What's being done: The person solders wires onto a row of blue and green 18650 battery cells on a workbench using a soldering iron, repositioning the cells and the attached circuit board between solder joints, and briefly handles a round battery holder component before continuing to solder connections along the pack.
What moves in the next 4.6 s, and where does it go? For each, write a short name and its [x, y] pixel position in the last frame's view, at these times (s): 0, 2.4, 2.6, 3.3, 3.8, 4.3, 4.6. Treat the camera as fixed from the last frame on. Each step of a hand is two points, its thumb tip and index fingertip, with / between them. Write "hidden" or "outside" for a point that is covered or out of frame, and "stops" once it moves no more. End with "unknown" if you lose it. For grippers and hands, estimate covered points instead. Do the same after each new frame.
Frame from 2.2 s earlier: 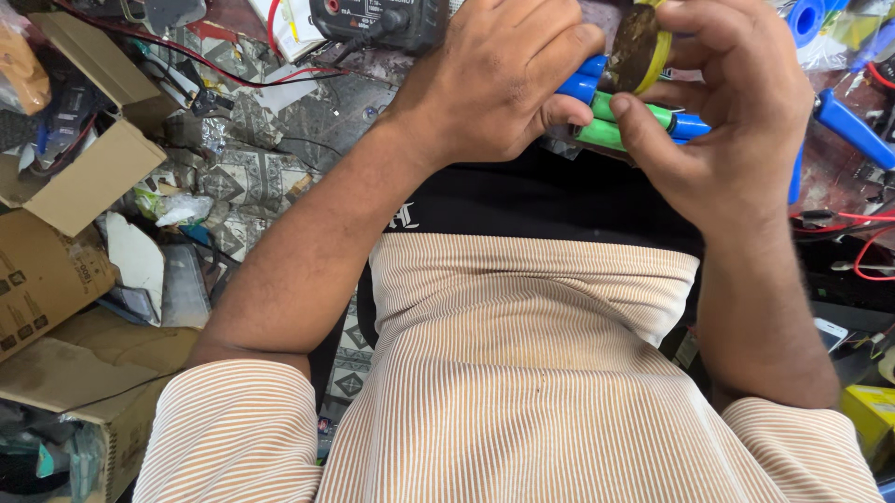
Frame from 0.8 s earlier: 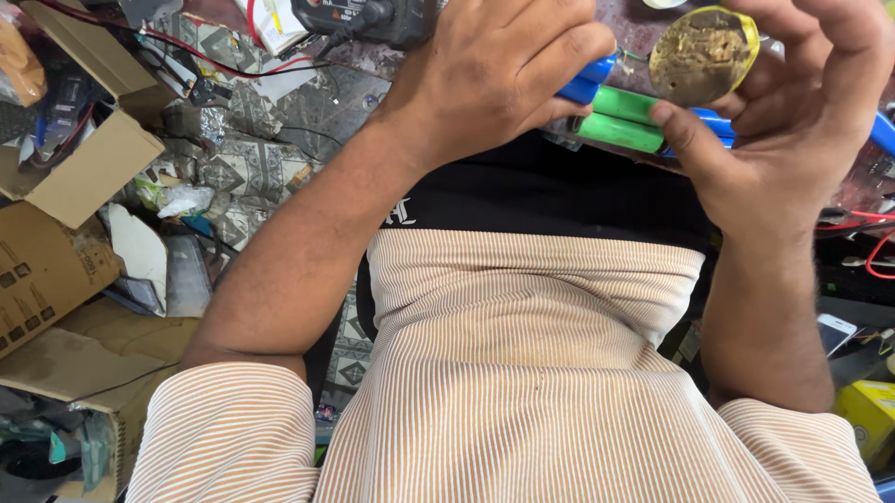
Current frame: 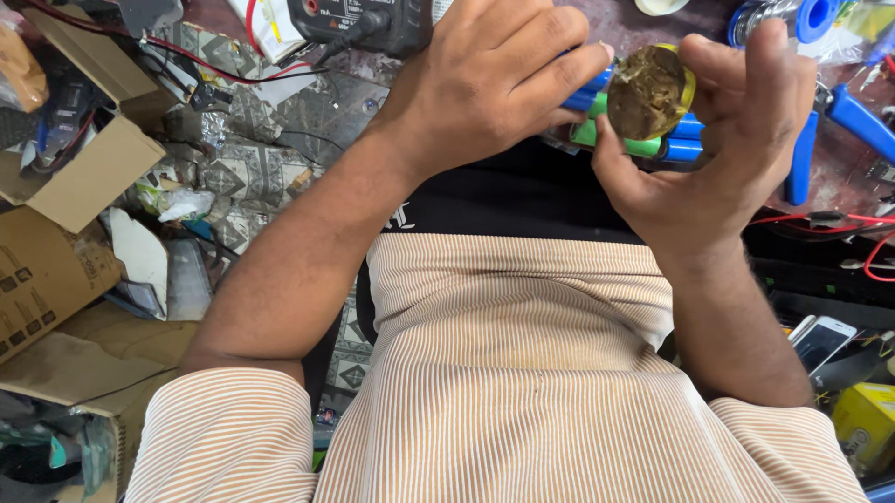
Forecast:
round yellow flux tin: [650, 92] hidden hidden hidden outside stops
left hand: [573, 116]/[586, 53] [555, 136]/[559, 51] [552, 141]/[555, 59] [555, 152]/[559, 73] [559, 124]/[555, 42] [556, 117]/[557, 36] [560, 116]/[564, 38]

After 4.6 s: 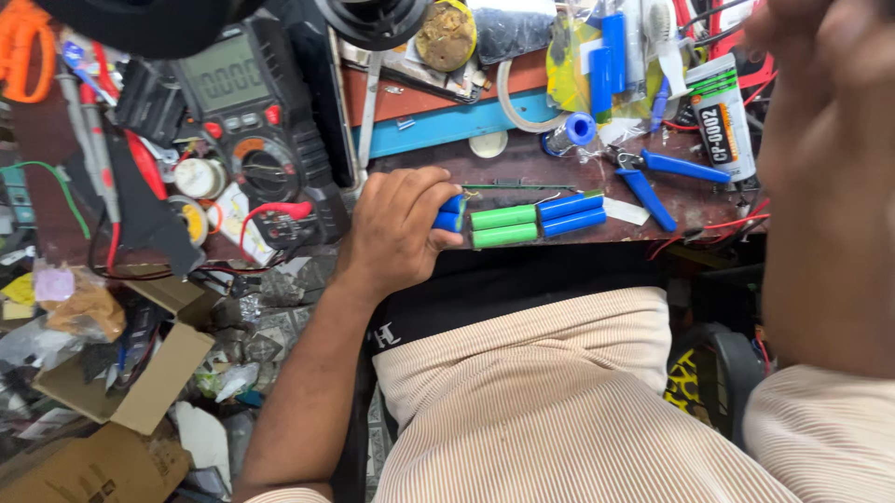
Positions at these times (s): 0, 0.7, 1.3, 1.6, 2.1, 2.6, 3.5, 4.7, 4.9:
dark gray soldering iron: hidden [781, 191] [726, 228] [720, 226] [717, 223] [718, 221] [717, 219] [719, 192] [720, 225]
left hand: [469, 236]/[453, 187] [470, 242]/[446, 193] [466, 246]/[441, 199] [467, 248]/[440, 199] [465, 251]/[442, 200] [462, 253]/[440, 201] [462, 254]/[439, 203] [469, 253]/[449, 200] [469, 254]/[448, 202]
right hand: [837, 20]/[822, 4] [829, 202]/[772, 202] [721, 217]/[712, 216] [714, 215]/[710, 211] [725, 210]/[722, 208] [733, 212]/[732, 208] [725, 206]/[721, 204] [749, 224]/[730, 199] [716, 220]/[730, 210]

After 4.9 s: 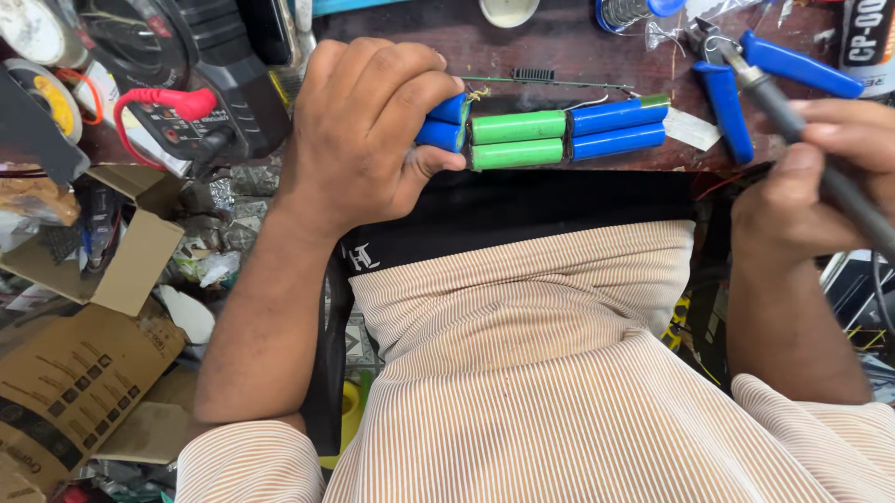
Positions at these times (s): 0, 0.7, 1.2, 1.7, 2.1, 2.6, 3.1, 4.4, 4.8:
dark gray soldering iron: [808, 147] [782, 180] [785, 168] [640, 206] [631, 218] [634, 225] [634, 227] [767, 183] [761, 187]
left hand: [467, 168]/[443, 87] [467, 171]/[443, 88] [467, 168]/[443, 87] [465, 148]/[449, 108] [457, 143]/[447, 115] [452, 136]/[448, 119] [451, 130]/[448, 119] [467, 152]/[435, 119] [466, 149]/[435, 122]
right hand: [807, 139]/[828, 125] [755, 161]/[786, 152] [764, 162]/[790, 150] [589, 187]/[605, 171] [577, 199]/[595, 187] [580, 205]/[595, 193] [583, 206]/[596, 195] [740, 152]/[769, 146] [735, 160]/[768, 158]

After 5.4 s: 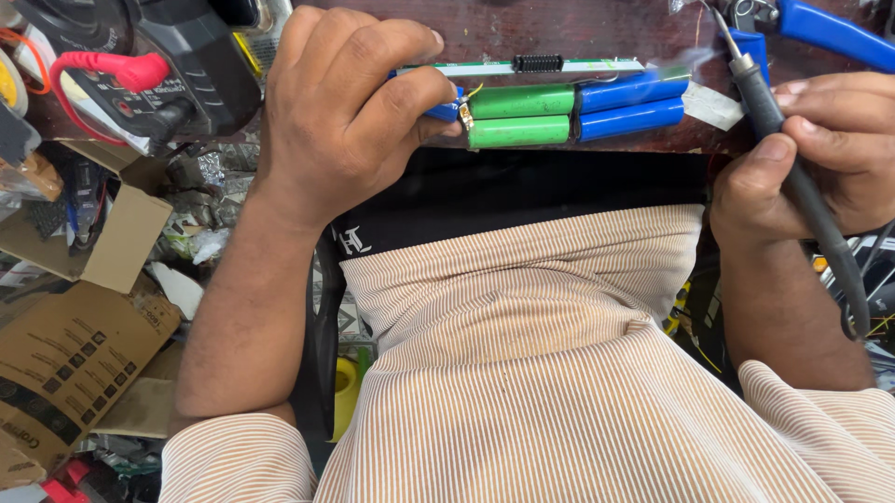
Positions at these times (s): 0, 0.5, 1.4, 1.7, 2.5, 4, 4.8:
dark gray soldering iron: [786, 156] [780, 154] [654, 233] [652, 227] [651, 225] [829, 157] [808, 148]
left hand: [457, 131]/[428, 88] [460, 133]/[428, 89] [439, 108]/[443, 100] [444, 109]/[443, 97] [449, 116]/[447, 93] [451, 128]/[425, 101] [454, 129]/[426, 100]
right hand: [767, 131]/[804, 126] [760, 120]/[798, 116] [591, 194]/[618, 200] [595, 191]/[619, 192] [601, 196]/[625, 193] [804, 109]/[841, 102] [779, 100]/[806, 93]

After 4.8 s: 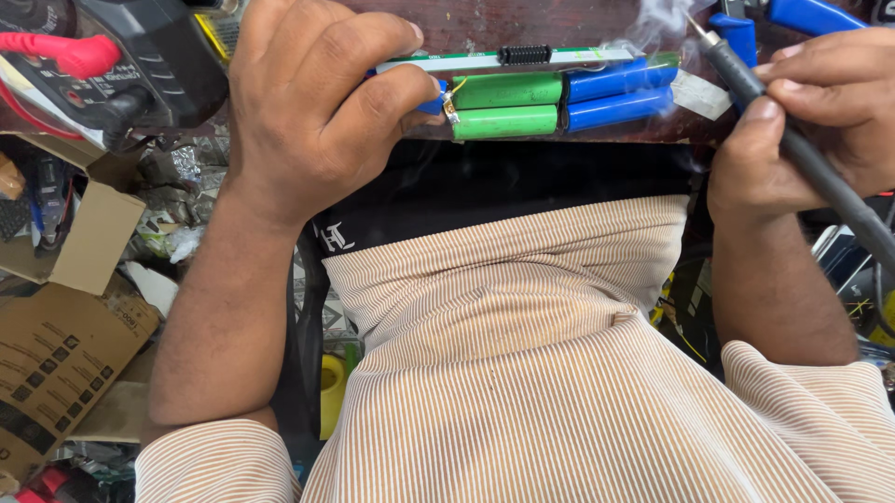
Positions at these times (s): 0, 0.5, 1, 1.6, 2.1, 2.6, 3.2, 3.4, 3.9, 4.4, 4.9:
blue and green battery pack with attached circuit board: [506, 105] [505, 104] [509, 101] [514, 102] [512, 102] [502, 100] [502, 94] [513, 91] [573, 78] [558, 86] [538, 99]
dark gray soldering iron: [792, 137] [786, 132] [761, 154] [649, 207] [677, 187] [639, 153] [565, 111] [575, 124] [686, 91] [669, 102] [627, 126]
left hand: [435, 117]/[406, 87] [432, 109]/[404, 89] [407, 90]/[413, 79] [418, 95]/[428, 74] [417, 83]/[426, 65] [423, 110]/[425, 44] [406, 103]/[409, 36] [426, 101]/[424, 32] [497, 140]/[462, 32] [452, 78]/[467, 48] [423, 94]/[429, 65]
right hand: [763, 88]/[789, 81] [757, 68]/[780, 65] [748, 142]/[756, 116] [592, 183]/[622, 178] [627, 170]/[663, 165] [588, 182]/[614, 151] [503, 133]/[537, 154] [523, 125]/[551, 162] [597, 112]/[634, 138] [589, 120]/[621, 146] [553, 121]/[580, 158]

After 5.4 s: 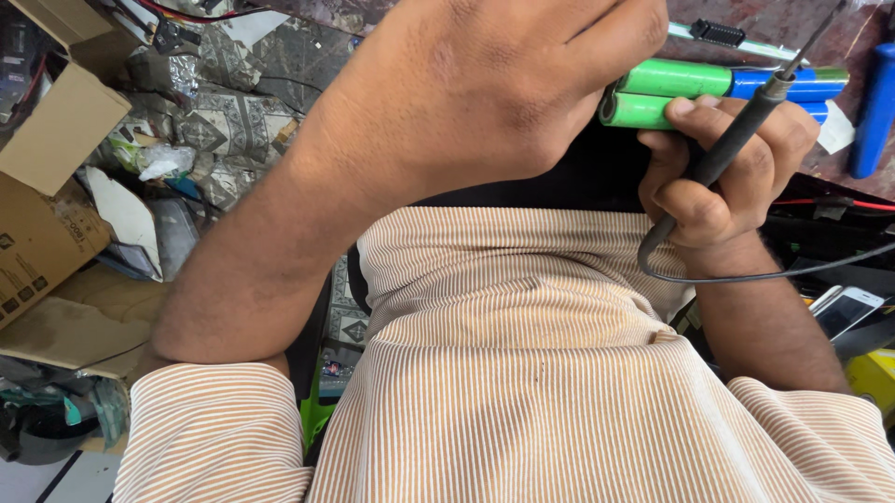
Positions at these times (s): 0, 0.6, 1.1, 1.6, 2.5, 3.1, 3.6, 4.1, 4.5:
dark gray soldering iron: [727, 148] [741, 169] [763, 207] [750, 190] [733, 145] [716, 140] [717, 153] [713, 162] [713, 169]
left hand: [549, 45]/[589, 25] [572, 58]/[587, 40] [554, 54]/[562, 40] [531, 66]/[551, 35] [540, 75]/[568, 57] [528, 59]/[567, 34] [552, 73]/[585, 37] [549, 43]/[580, 27] [522, 73]/[537, 46]
right hand: [643, 123]/[669, 161] [663, 167]/[674, 195] [701, 227]/[753, 222] [699, 203]/[738, 197] [684, 160]/[703, 154] [627, 141]/[687, 155] [616, 147]/[687, 168] [619, 144]/[694, 175] [627, 156]/[694, 185]

